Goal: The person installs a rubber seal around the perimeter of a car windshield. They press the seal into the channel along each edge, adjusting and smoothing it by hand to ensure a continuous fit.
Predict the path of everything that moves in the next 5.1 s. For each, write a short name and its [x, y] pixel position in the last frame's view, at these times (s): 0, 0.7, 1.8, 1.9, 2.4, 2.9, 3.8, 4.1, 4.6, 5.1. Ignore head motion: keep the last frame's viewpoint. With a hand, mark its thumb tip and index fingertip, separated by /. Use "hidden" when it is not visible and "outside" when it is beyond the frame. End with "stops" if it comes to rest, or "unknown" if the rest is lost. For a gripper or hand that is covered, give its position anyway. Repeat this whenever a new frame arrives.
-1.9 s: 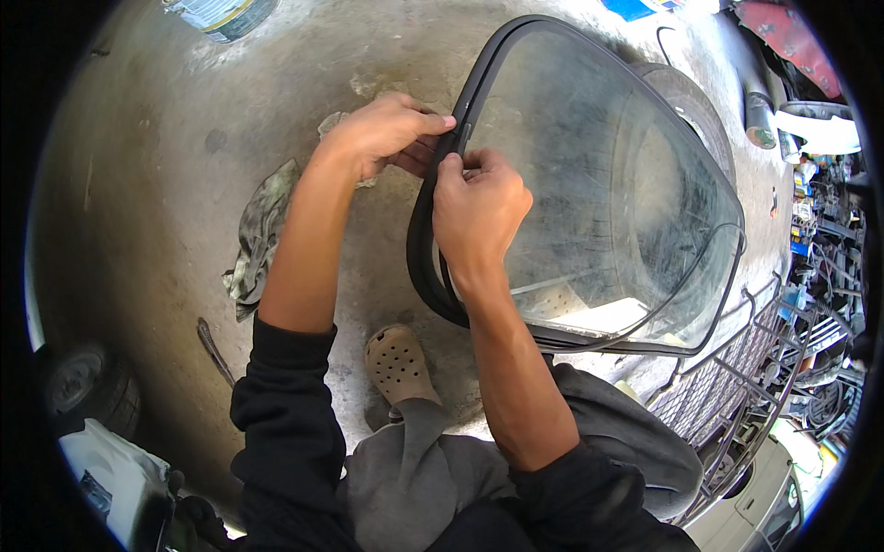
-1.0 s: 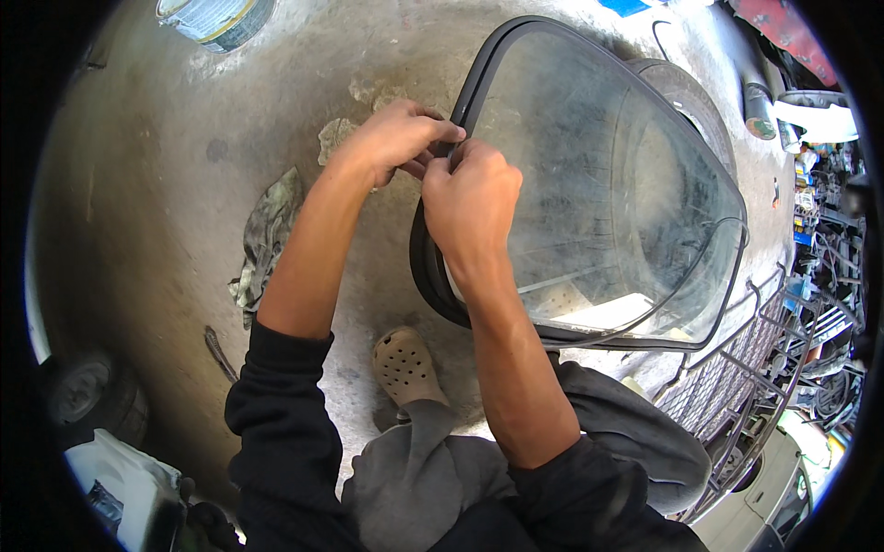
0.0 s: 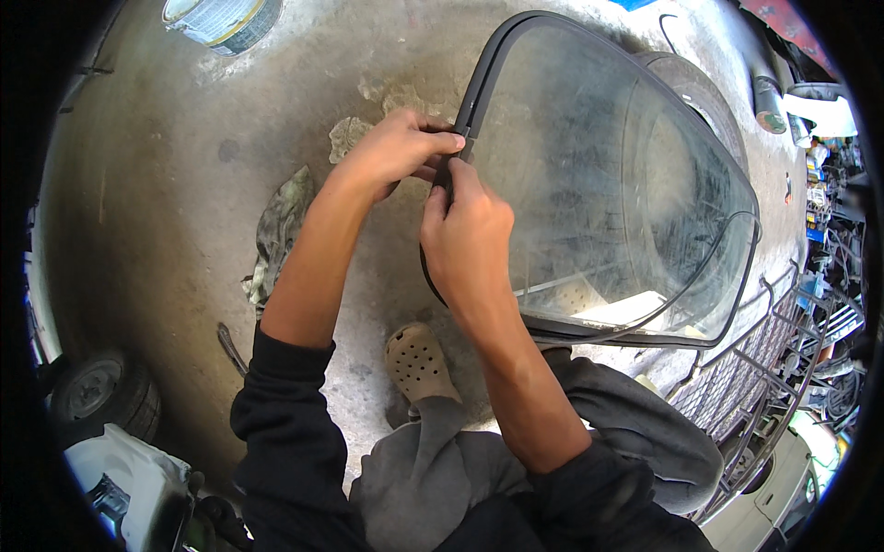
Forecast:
car windshield with black rubber edging: [605, 185] [601, 188] [598, 193] [597, 195] [591, 196] [589, 198] [587, 202] [587, 202] [598, 204] [599, 203]
long thin rubber seal strip: [652, 315] [647, 319] [646, 319] [645, 318] [641, 317] [639, 317] [638, 321] [637, 322] [639, 330] [642, 330]
left hand: [461, 139]/[457, 146] [449, 170]/[445, 171] [441, 190]/[441, 191] [441, 197]/[439, 199] [439, 220]/[438, 215] [438, 231]/[440, 224] [437, 251]/[441, 240] [435, 266]/[441, 254] [435, 265]/[441, 253] [445, 270]/[446, 254]
right hand: [440, 184]/[447, 161] [430, 235]/[456, 186] [432, 261]/[445, 218] [436, 275]/[447, 232] [435, 287]/[442, 242] [442, 298]/[442, 252] [454, 311]/[443, 274] [462, 320]/[446, 286] [475, 324]/[454, 291] [474, 322]/[456, 290]

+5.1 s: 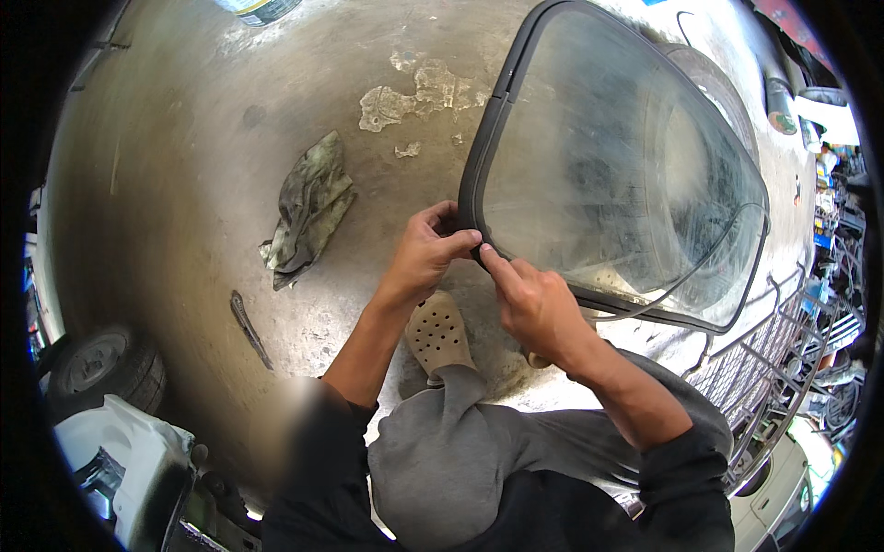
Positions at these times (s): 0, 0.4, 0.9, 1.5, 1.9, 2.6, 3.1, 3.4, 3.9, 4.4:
car windshield with black rubber edging: [624, 171] [627, 170] [641, 205] [652, 206] [645, 204] [641, 201] [639, 203] [646, 188] [649, 176] [657, 191]
long thin rubber seal strip: [666, 294] [662, 300] [648, 319] [658, 311] [650, 314] [649, 310] [651, 316] [660, 310] [669, 291] [656, 295]
left hand: [477, 230]/[477, 216] [467, 233]/[472, 215] [451, 228]/[457, 215] [463, 236]/[467, 216] [465, 245]/[466, 215] [474, 257]/[466, 224] [473, 257]/[469, 221] [468, 250]/[462, 217] [474, 266]/[460, 226] [469, 267]/[460, 229]
right hand: [504, 284]/[487, 250] [489, 280]/[481, 247] [486, 280]/[474, 244] [529, 300]/[511, 271] [511, 315]/[500, 282] [513, 308]/[501, 278] [512, 301]/[505, 274] [516, 298]/[503, 272] [510, 301]/[496, 275] [496, 288]/[498, 275]

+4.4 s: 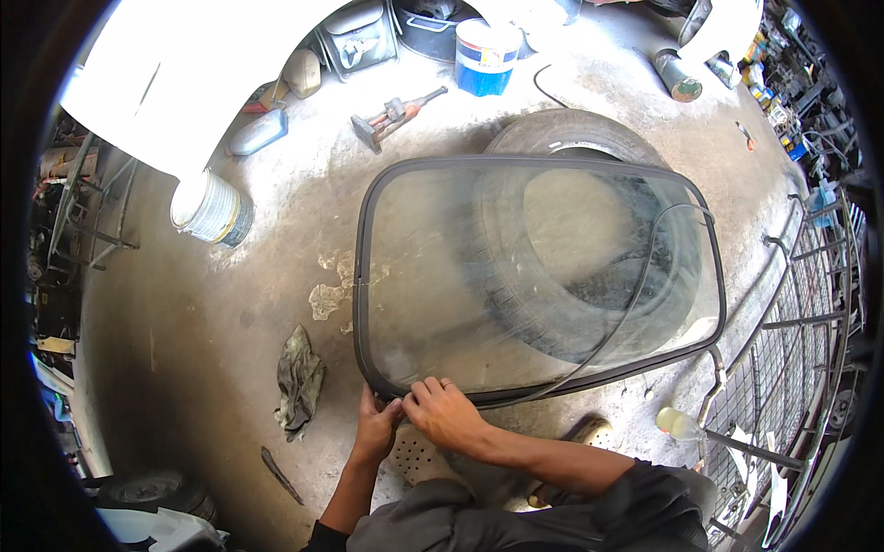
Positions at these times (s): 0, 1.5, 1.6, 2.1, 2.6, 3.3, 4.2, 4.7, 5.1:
car windshield with black rubber edging: [541, 273] [541, 281] [542, 282] [521, 283] [519, 283] [520, 287] [525, 291] [521, 291] [520, 297]
long thin rubber seal strip: [586, 363] [554, 377] [569, 373] [577, 369] [578, 366] [574, 382] [579, 389] [576, 388] [575, 396]
left hand: [399, 400]/[388, 374] [380, 393]/[382, 386] [393, 390]/[395, 382] [397, 396]/[397, 379] [396, 394]/[396, 379] [400, 396]/[396, 377] [399, 396]/[390, 378] [408, 395]/[396, 375] [410, 401]/[411, 389]
right hand: [418, 410]/[418, 400] [397, 397]/[401, 385] [405, 394]/[407, 382] [441, 411]/[442, 403] [422, 406]/[417, 395] [418, 406]/[419, 404] [417, 409]/[428, 410] [417, 405]/[427, 401] [463, 424]/[476, 422]

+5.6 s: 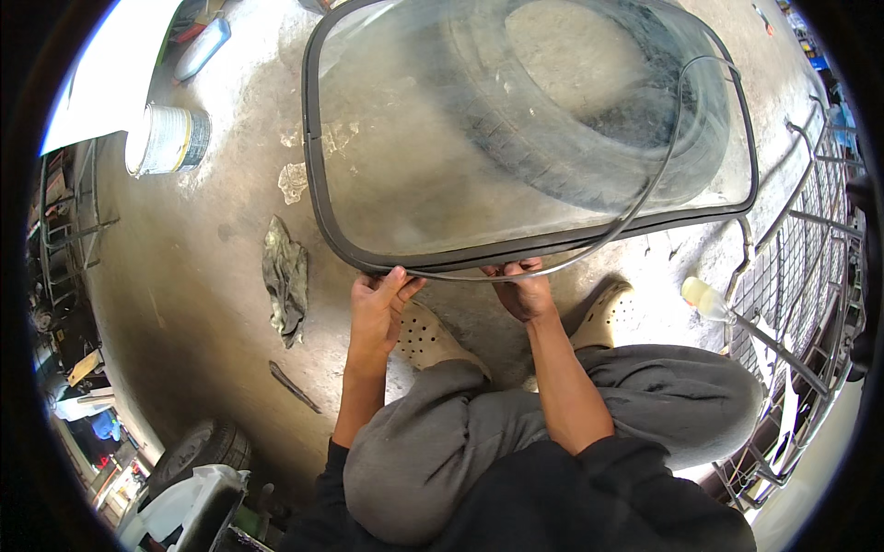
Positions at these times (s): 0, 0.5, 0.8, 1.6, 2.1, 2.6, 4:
car windshield with black rubber edging: [532, 121] [530, 119] [526, 121] [514, 119] [505, 123] stops
long thin rubber seal strip: [608, 237] [608, 231] [607, 228] [605, 227] [600, 230] [601, 207] [609, 225]
left hand: [396, 267]/[399, 257] [397, 265]/[401, 255] [404, 270]/[400, 251] [402, 273]/[393, 255] [380, 268]/[375, 248] [380, 256]/[375, 241] [397, 259]/[381, 241]
right hand: [507, 268]/[507, 258] [502, 260]/[514, 254] [507, 255]/[522, 253] [409, 278]/[407, 262] [420, 280]/[395, 264] [418, 273]/[400, 261] [414, 262]/[430, 258]

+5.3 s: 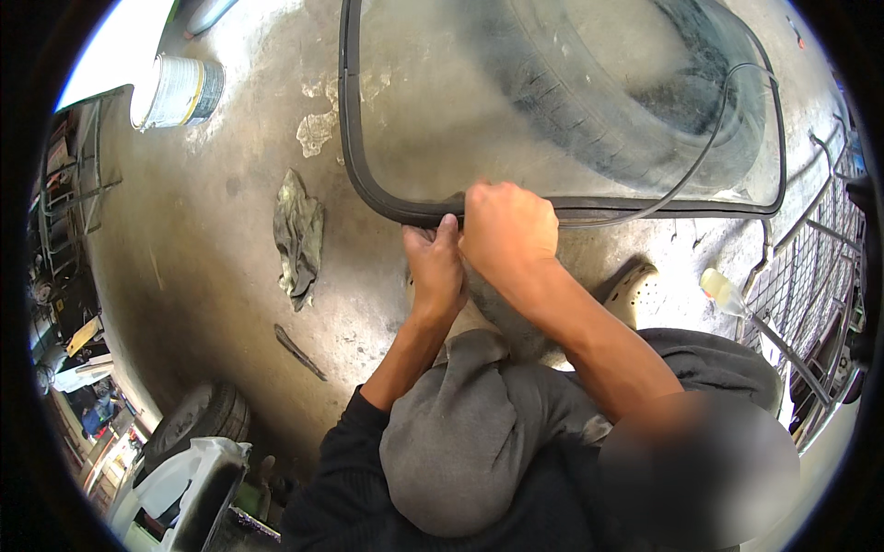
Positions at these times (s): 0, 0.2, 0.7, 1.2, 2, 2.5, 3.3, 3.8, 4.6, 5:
car windshield with black rubber edging: [566, 94] [560, 87] [555, 92] [560, 92] [555, 95] [557, 94] [554, 96] [555, 96] [590, 91] [578, 89]
long thin rubber seal strip: [658, 206] [653, 196] [659, 206] [662, 197] [670, 207] [669, 202] [679, 205] [679, 162] [670, 162] [677, 160]
left hand: [450, 212]/[441, 199] [456, 215]/[442, 197] [468, 216]/[456, 198] [470, 212]/[463, 198] [484, 216]/[485, 209] [485, 212]/[485, 198] [499, 213]/[490, 204] [497, 227]/[493, 210] [499, 222]/[498, 210] [507, 219]/[508, 212]
right hand: [468, 222]/[488, 216] [487, 215]/[508, 212] [490, 219]/[507, 222] [507, 212]/[528, 209] [510, 219]/[528, 224] [514, 212]/[529, 213] [525, 211]/[537, 216] [653, 210]/[665, 203] [603, 218]/[582, 216] [593, 238]/[589, 255]

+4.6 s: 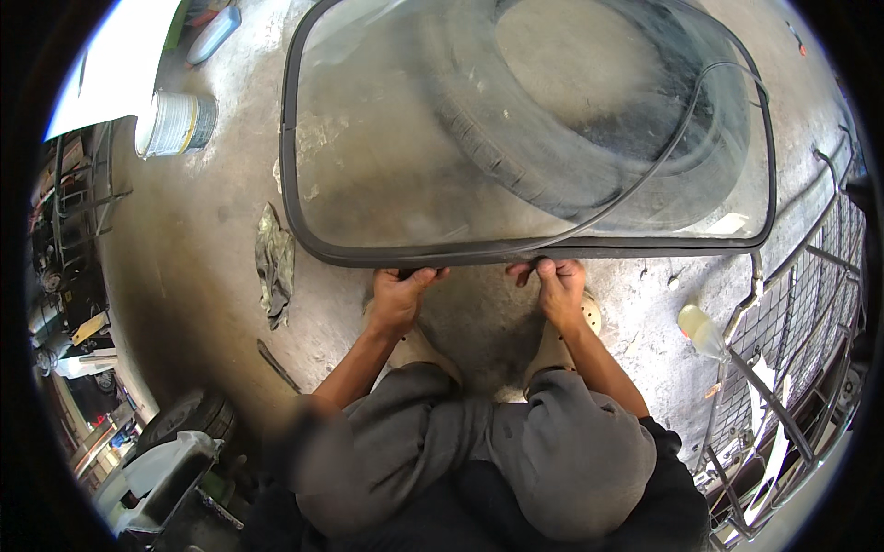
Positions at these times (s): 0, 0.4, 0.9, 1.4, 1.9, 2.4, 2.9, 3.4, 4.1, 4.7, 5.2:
car windshield with black rubber edging: [530, 124] [518, 124] [497, 126] [489, 138] [475, 146] [475, 146] [483, 140] [488, 142] [491, 141] [486, 130] [491, 128]
left hand: [432, 263]/[432, 252] [440, 261]/[444, 253] [447, 255]/[465, 256] [450, 257]/[462, 263] [446, 259]/[474, 254] [441, 257]/[468, 247] [447, 255]/[469, 257] [442, 250]/[473, 245] [448, 253]/[470, 253] [429, 247]/[458, 243] [437, 246]/[452, 244]
right hand: [539, 261]/[523, 257] [524, 282]/[528, 298] [460, 255]/[473, 249] [458, 246]/[481, 248] [461, 252]/[479, 249] [462, 251]/[457, 243] [462, 253]/[460, 244] [465, 249]/[486, 249] [468, 257]/[487, 250] [467, 249]/[496, 248] [465, 247]/[495, 246]

